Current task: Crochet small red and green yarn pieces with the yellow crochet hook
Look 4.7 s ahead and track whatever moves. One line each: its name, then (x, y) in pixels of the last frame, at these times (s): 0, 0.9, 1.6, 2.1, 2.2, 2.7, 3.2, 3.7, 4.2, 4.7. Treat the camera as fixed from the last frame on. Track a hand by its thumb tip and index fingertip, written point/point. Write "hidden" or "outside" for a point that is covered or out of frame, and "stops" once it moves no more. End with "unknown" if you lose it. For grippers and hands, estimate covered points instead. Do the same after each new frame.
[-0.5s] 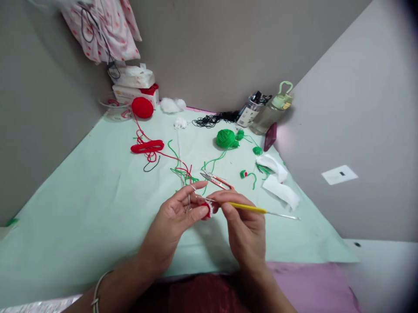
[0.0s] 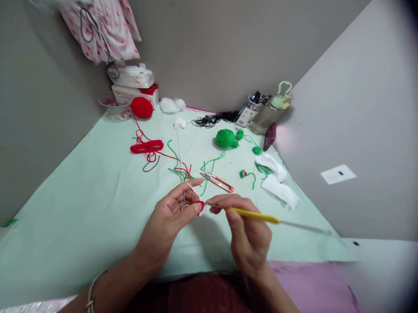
yellow crochet hook: (259, 217) (261, 217) (254, 203) (223, 254) (251, 240) (231, 247) (257, 208) (263, 212) (262, 212) (265, 212)
left hand: (205, 199)/(203, 181) (206, 194)/(208, 184) (213, 204)/(210, 188) (209, 202)/(208, 184) (207, 198)/(208, 184) (211, 199)/(210, 185) (210, 201)/(205, 182) (208, 197)/(208, 194) stops
right hand: (226, 207)/(214, 205) (229, 207)/(220, 201) (236, 201)/(223, 202) (214, 221)/(199, 210) (222, 217)/(210, 208) (215, 217)/(204, 208) (233, 203)/(225, 200) (236, 206)/(226, 205) (235, 204)/(225, 204) (239, 203)/(227, 204)

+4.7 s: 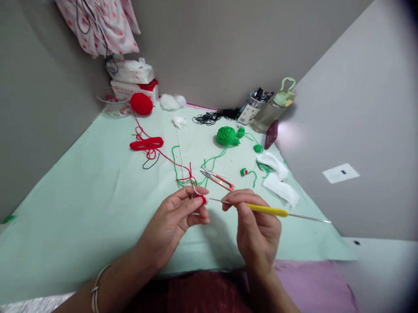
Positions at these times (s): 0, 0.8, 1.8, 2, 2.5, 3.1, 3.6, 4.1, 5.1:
yellow crochet hook: (267, 210) (263, 210) (261, 209) (265, 211) (263, 211) (264, 223) (261, 212) (258, 208) (258, 203)
small red and white crochet piece: (203, 201) (204, 202) (206, 206) (205, 207) (204, 208) (206, 212) (208, 209) stops
left hand: (209, 195)/(209, 194) (209, 198)/(207, 198) (210, 200)/(209, 196) (207, 201)/(207, 196) (208, 200)/(204, 204) (208, 203)/(206, 208) (214, 207)/(201, 171) (215, 203)/(208, 183) (214, 201)/(202, 173)
right hand: (240, 202)/(228, 202) (238, 203)/(226, 203) (235, 203)/(225, 206) (238, 204)/(227, 205) (236, 205)/(225, 206) (229, 213)/(218, 213) (233, 205)/(224, 205) (232, 201)/(221, 201) (238, 199)/(225, 202)

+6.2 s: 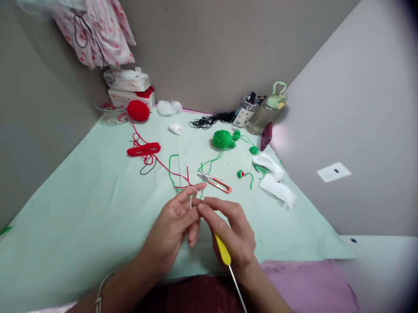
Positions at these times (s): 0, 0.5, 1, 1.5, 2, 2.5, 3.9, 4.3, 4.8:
yellow crochet hook: (223, 250) (249, 205) (260, 222) (260, 215) (262, 212) (250, 203) (244, 212) (255, 209) (258, 217)
right hand: (210, 220)/(202, 208) (228, 202)/(218, 201) (231, 215)/(218, 210) (229, 207)/(218, 207) (234, 206)/(224, 204) (236, 201)/(223, 204) (221, 205)/(212, 205) (234, 206)/(220, 205) (230, 210)/(217, 207)

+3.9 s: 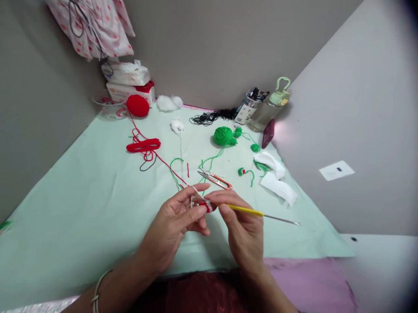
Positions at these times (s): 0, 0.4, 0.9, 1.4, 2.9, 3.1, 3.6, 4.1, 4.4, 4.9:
yellow crochet hook: (247, 210) (258, 207) (262, 215) (260, 214) (260, 213) (248, 251) (252, 218) (247, 211) (251, 199) (264, 209)
small red and white crochet piece: (207, 207) (204, 208) (201, 202) (199, 201) (205, 208) (204, 208) (210, 209) (203, 207) (204, 208) (201, 205)
left hand: (210, 204)/(209, 185) (207, 202)/(208, 186) (205, 198)/(205, 182) (204, 196)/(206, 184) (207, 202)/(206, 186) (210, 206)/(204, 182) (214, 205)/(209, 184) (209, 202)/(208, 187) (208, 203)/(208, 187) (205, 200)/(204, 199)
right hand: (223, 203)/(214, 202) (236, 203)/(222, 203) (232, 208)/(219, 205) (230, 206)/(219, 202) (233, 207)/(219, 206) (214, 223)/(203, 214) (219, 208)/(209, 204) (222, 203)/(214, 203) (235, 198)/(223, 200) (242, 202)/(229, 201)

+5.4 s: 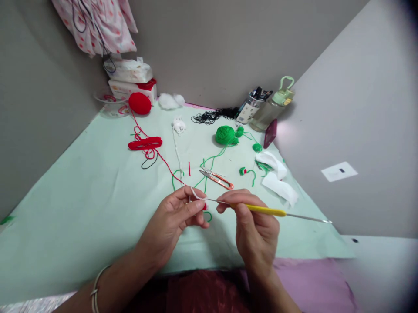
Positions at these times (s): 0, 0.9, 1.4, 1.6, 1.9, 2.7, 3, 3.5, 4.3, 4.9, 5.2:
yellow crochet hook: (265, 210) (267, 216) (258, 245) (248, 248) (258, 228) (276, 217) (267, 221) (256, 239) (255, 202) (260, 240) (242, 251)
left hand: (209, 199)/(205, 200) (212, 200)/(206, 202) (212, 199)/(203, 202) (213, 200)/(208, 194) (216, 204)/(212, 196) (212, 202)/(204, 204) (211, 202)/(206, 204) (215, 204)/(210, 187) (212, 201)/(207, 177) (210, 201)/(201, 176) (212, 198)/(208, 182)
right hand: (237, 203)/(225, 201) (237, 206)/(224, 205) (223, 219)/(210, 213) (219, 216)/(210, 206) (227, 208)/(218, 204) (246, 206)/(235, 203) (236, 210)/(224, 207) (224, 213)/(213, 209) (235, 199)/(225, 201) (223, 218)/(208, 212) (217, 217)/(205, 208)

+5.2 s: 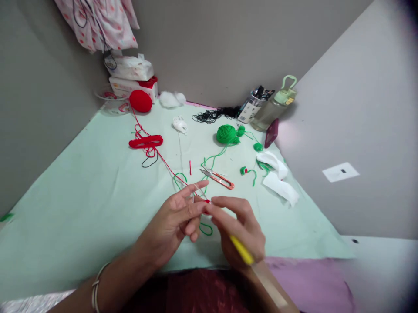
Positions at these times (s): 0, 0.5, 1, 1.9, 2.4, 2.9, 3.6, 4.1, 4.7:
yellow crochet hook: (242, 250) (229, 246) (254, 199) (253, 217) (248, 211) (262, 212) (242, 233) (255, 202) (265, 228)
right hand: (217, 216)/(206, 207) (214, 212)/(208, 202) (233, 196)/(223, 196) (221, 204)/(211, 202) (223, 202)/(215, 201) (231, 204)/(217, 202) (218, 208)/(207, 201) (229, 196)/(218, 195) (227, 211)/(213, 204)

